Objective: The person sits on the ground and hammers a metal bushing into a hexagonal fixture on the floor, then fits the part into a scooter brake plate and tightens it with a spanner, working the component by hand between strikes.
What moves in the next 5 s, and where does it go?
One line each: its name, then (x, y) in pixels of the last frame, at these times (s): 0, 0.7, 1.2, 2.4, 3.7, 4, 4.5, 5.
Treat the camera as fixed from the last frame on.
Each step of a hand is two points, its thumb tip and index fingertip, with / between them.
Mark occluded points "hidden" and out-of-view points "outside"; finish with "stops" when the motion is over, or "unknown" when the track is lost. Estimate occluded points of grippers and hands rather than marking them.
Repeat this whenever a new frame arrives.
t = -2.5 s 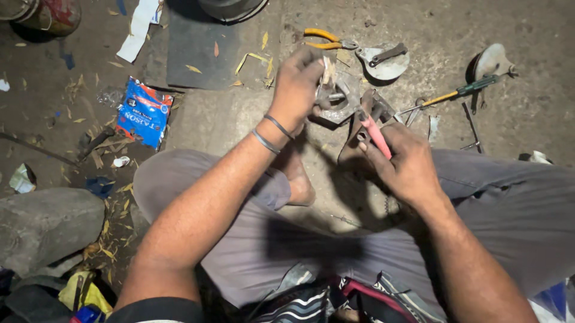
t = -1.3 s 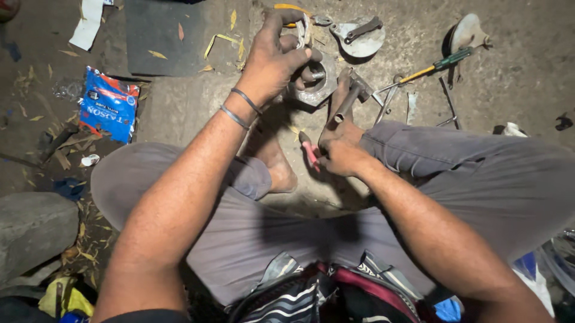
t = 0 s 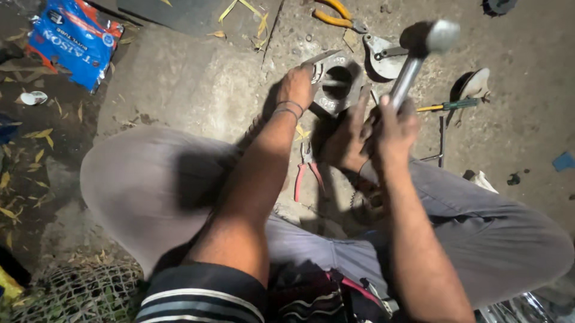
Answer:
steel hammer: (413, 65) (334, 89) (348, 94) (341, 91) (335, 122) stops
small metal bushing part: (317, 74) (317, 71) (318, 75) (313, 76) outside (423, 11) (471, 53) (414, 108)
left hand: (317, 79)/(312, 71) (311, 84)/(313, 76) (309, 77)/(311, 74) (310, 77)/(311, 72) (317, 88)/(311, 71) (320, 79)/(313, 64) (432, 67)/(456, 34) (391, 129)/(400, 107)
right hand: (386, 97)/(385, 104) (330, 99)/(347, 94) (334, 92)/(346, 93) (325, 90)/(334, 86) outside outside (467, 96)/(490, 70) (409, 122)/(435, 102)

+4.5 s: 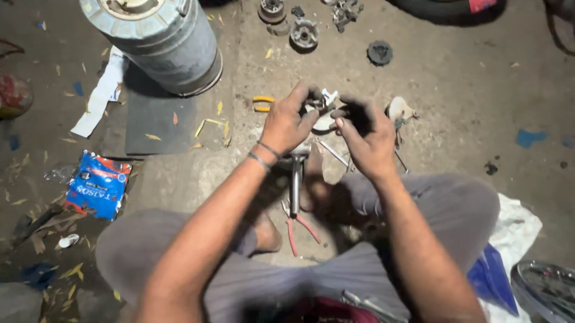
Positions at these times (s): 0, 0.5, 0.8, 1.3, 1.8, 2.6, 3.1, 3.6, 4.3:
pink-handled pliers: (295, 224) (295, 224) (295, 224) (295, 224) (289, 237) (299, 194) (307, 157) (331, 138) (297, 146)
small metal bushing part: (328, 98) (310, 140) (306, 133) (306, 128) (285, 112) (279, 100) (234, 92) (232, 106) (259, 129)
left hand: (315, 113)/(313, 92) (301, 158)/(298, 142) (303, 146)/(294, 139) (304, 134)/(300, 139) (286, 94)/(286, 117) (290, 107)/(285, 89) (217, 73)/(239, 79) (212, 80)/(232, 98) (249, 101)/(250, 113)
right hand: (340, 121)/(344, 102) (316, 150)/(321, 131) (309, 144)/(316, 131) (316, 145)/(322, 135) (275, 222)/(271, 215) (284, 213)/(286, 188) (309, 166)/(316, 159) (319, 177)/(320, 164) (316, 175)/(304, 147)

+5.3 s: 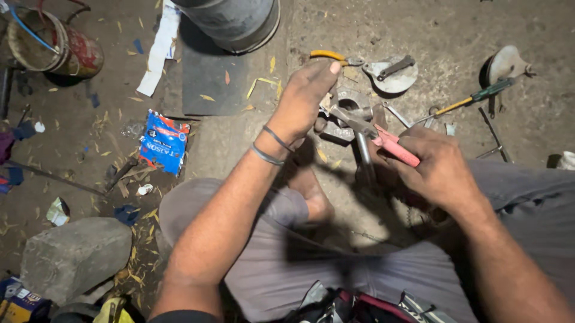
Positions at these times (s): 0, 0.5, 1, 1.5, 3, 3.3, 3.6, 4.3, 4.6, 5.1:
pink-handled pliers: (377, 136) (376, 123) (378, 120) (376, 126) (375, 134) (374, 139) (379, 124) (349, 168) (339, 170) (332, 181)
steel hammer: (364, 151) (364, 151) (364, 151) (364, 151) (364, 151) (364, 151) (364, 151) (364, 151) (364, 151) (359, 132)
small metal bushing part: (325, 106) (324, 107) (324, 100) (330, 103) (346, 73) (351, 76) (348, 68) (343, 75) (352, 65) (340, 98)
left hand: (338, 64)/(336, 85) (332, 69)/(333, 88) (333, 62)/(338, 71) (330, 75)/(328, 72) (350, 80)/(354, 71) (355, 79)/(356, 68) (351, 73)/(356, 61) (342, 59)/(340, 69) (351, 69)/(352, 60) (337, 95)/(337, 88)
right hand: (391, 162)/(391, 145) (402, 164)/(389, 130) (401, 164)/(389, 129) (396, 167)/(394, 134) (375, 180)/(373, 143) (370, 177)/(366, 162) (375, 165)/(368, 151) (353, 188)/(362, 180) (348, 189)/(354, 178) (356, 150)/(378, 116)

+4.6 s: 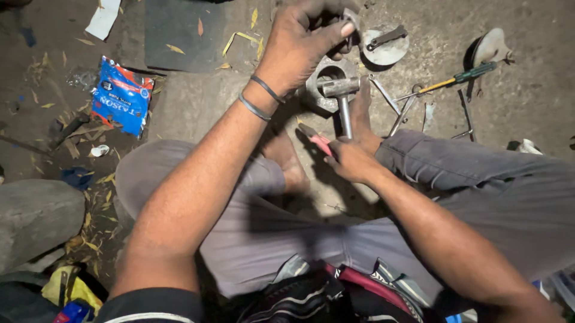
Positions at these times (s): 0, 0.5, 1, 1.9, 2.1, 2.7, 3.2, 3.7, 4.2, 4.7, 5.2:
pink-handled pliers: (318, 142) (309, 152) stops
steel hammer: (343, 106) (343, 101) (336, 92) (343, 67) (318, 87) (334, 77) (325, 84) (326, 87) (328, 89) (326, 84) (367, 67)
small metal bushing part: (350, 22) (327, 64) (312, 90) (313, 91) (309, 90) (313, 84) (311, 87) (313, 84) stops
left hand: (349, 26)/(350, 16) (324, 60)/(325, 52) (312, 81)/(309, 78) (311, 85)/(311, 83) (310, 86)/(309, 85) (306, 87)/(311, 76) (305, 86)/(311, 79) (305, 84)/(311, 78) (306, 84)/(311, 80) (304, 85)/(310, 80) (302, 81)/(310, 75)
right hand: (325, 161)/(331, 151) (337, 122)/(363, 88) (335, 108)/(352, 98) (337, 76)/(344, 76) (315, 101)/(326, 89) (324, 78)/(349, 58) (316, 92)/(330, 82) (316, 92)/(330, 84) (314, 90)/(326, 90) (324, 79)/(330, 75) (343, 67)/(344, 69)

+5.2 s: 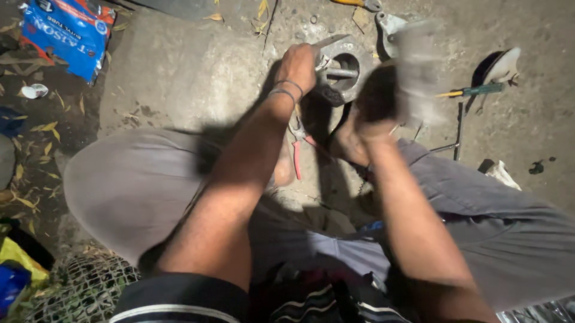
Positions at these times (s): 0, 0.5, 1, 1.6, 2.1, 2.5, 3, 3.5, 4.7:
steel hammer: (409, 81) (402, 46) (389, 90) stops
hexagonal iron weight fixture: (341, 69) (341, 69) (345, 70) (344, 61) (343, 65) (343, 66) (344, 67) (344, 66) (379, 26)
left hand: (308, 58)/(317, 52) (306, 60)/(312, 55) (329, 86)/(334, 70) (326, 66)/(334, 60) (325, 64)/(333, 59) (326, 63)/(333, 56) (326, 66)/(337, 58) (328, 73)/(330, 74) (320, 80)/(335, 59)
right hand: (374, 68)/(370, 66) (382, 31)/(380, 55) (373, 75)/(395, 73) (311, 97)/(327, 73) (312, 94)/(328, 73) (323, 104)/(330, 68) (330, 113)/(329, 75) (329, 109)/(327, 78) outside/(390, 14)

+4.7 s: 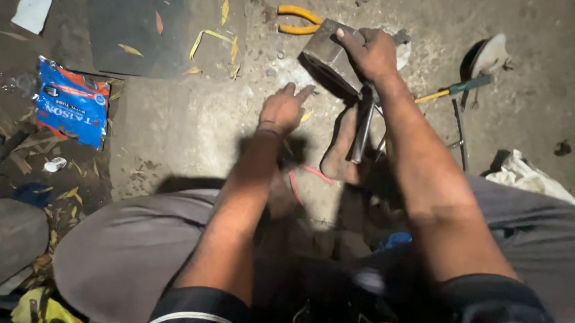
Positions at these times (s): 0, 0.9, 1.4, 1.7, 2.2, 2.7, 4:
hexagonal iron weight fixture: (333, 58) (312, 99) (316, 104) (314, 109) (311, 106) (310, 101) (318, 91)
round brake plate with dark lever: (400, 47) (400, 47) (400, 47) (400, 47) (384, 46) (375, 43) (378, 51)
left hand: (301, 108)/(313, 85) (307, 47)/(290, 37) (320, 86)/(309, 63) (316, 94)/(306, 71) (318, 89)/(308, 65) (309, 86)/(308, 63) (319, 78)/(312, 52)
right hand: (326, 21)/(351, 37) (297, 92)/(306, 84) (358, 1)/(356, 6) outside (409, 15)/(420, 15) (374, 18)/(406, 10) (413, 5)/(421, 21)

